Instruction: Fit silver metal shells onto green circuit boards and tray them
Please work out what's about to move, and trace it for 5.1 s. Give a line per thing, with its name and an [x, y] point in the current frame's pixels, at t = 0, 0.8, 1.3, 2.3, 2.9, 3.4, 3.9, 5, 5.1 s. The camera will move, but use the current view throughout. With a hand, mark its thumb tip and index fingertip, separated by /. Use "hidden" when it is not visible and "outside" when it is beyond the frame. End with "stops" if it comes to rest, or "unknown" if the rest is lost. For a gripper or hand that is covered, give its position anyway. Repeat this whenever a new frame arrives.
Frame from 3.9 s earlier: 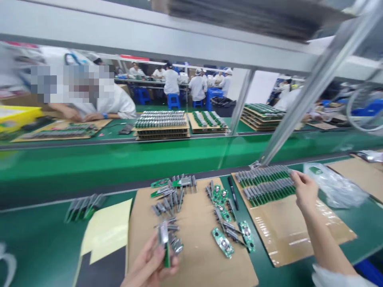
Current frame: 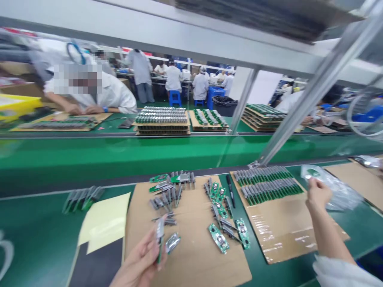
green circuit board with silver shell: [160, 238] [174, 249] [177, 251] [180, 242] [295, 194] [299, 182] hidden hidden hidden
green circuit board with silver shell: [172, 243] [172, 243] hidden hidden [171, 245] hidden hidden [152, 267] [149, 267]
left hand: [159, 240]/[161, 219] [169, 257]/[179, 217] [176, 256]/[178, 217] [184, 245]/[179, 215] [180, 247]/[176, 231] unknown
right hand: [305, 171]/[303, 172] [189, 244]/[179, 241] [184, 247]/[180, 241] [189, 234]/[186, 230] [295, 191]/[291, 193] [297, 171]/[299, 172] unknown

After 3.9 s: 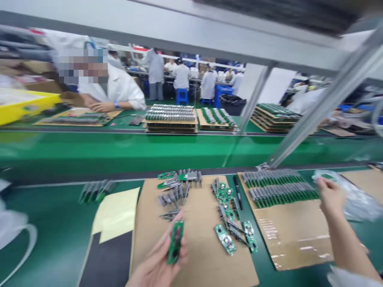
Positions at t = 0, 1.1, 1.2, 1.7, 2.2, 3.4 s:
green circuit board with silver shell: hidden [163, 263] [160, 262] [163, 270] [181, 256] [271, 227]

